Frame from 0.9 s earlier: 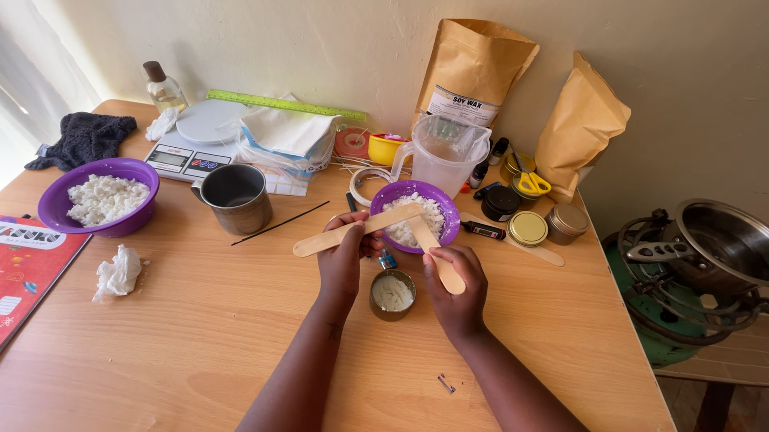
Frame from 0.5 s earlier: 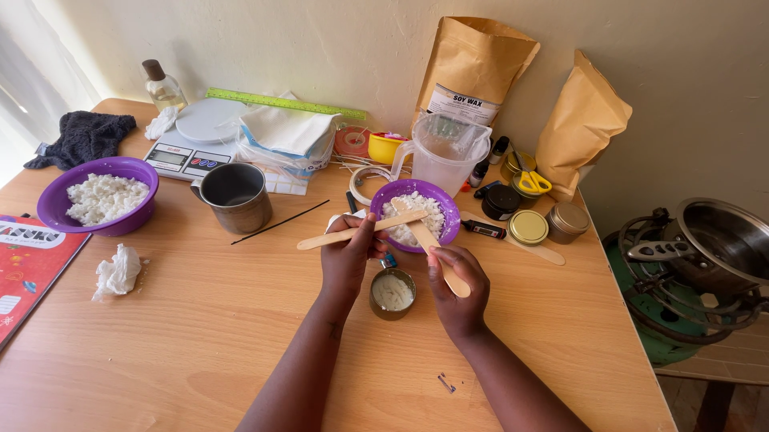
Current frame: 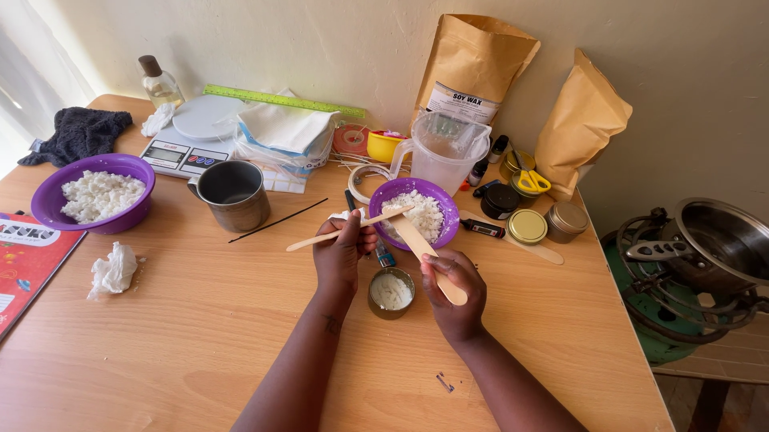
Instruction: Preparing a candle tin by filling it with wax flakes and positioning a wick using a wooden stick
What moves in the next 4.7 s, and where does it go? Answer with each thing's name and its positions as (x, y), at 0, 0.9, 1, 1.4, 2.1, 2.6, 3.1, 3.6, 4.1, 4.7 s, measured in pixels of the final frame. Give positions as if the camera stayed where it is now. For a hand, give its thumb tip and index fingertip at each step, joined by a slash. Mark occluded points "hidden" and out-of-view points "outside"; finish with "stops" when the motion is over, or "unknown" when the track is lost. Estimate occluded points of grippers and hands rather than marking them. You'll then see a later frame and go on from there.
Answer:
wide wooden craft stick: (350, 228) (357, 230) (358, 230) (350, 229) (360, 230) (349, 228) (370, 234) (350, 228) (368, 230) (349, 224)
wide wooden craft stick: (424, 253) (437, 247) (437, 245) (437, 254) (447, 247) (441, 256) (445, 249) (445, 251) (443, 247) (451, 239)
left hand: (359, 210)/(356, 228) (355, 212)/(361, 228) (357, 212)/(363, 228) (353, 212)/(351, 232) (362, 212)/(366, 228) (355, 211)/(355, 228) (373, 217)/(377, 232) (354, 210)/(356, 226) (371, 215)/(372, 230) (355, 211)/(353, 209)
right hand: (426, 263)/(422, 256) (437, 258)/(437, 251) (440, 258)/(440, 250) (442, 266)/(439, 258) (457, 255)/(450, 240) (461, 263)/(451, 249) (451, 257)/(447, 241) (466, 262)/(459, 244) (460, 260)/(455, 252) (462, 264)/(464, 240)

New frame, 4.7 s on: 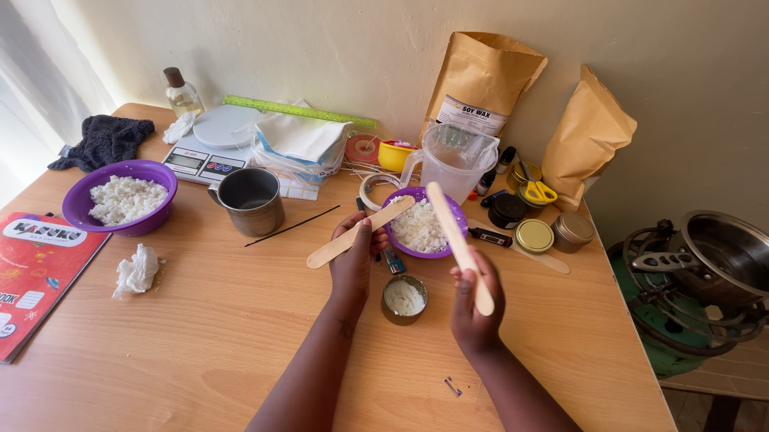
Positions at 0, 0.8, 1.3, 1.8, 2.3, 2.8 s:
wide wooden craft stick: (460, 247) (451, 259) (425, 257) (454, 244) (430, 254) (437, 264)
left hand: (367, 219)/(365, 217) (370, 221)/(372, 214) (388, 226)/(383, 216) (366, 219)/(372, 215) (367, 220)/(365, 217) (364, 220)/(362, 215)
right hand: (471, 271)/(473, 249) (448, 266)/(442, 243) (431, 280)/(421, 259) (458, 261)/(454, 238) (437, 276)/(428, 255) (437, 278)/(430, 253)

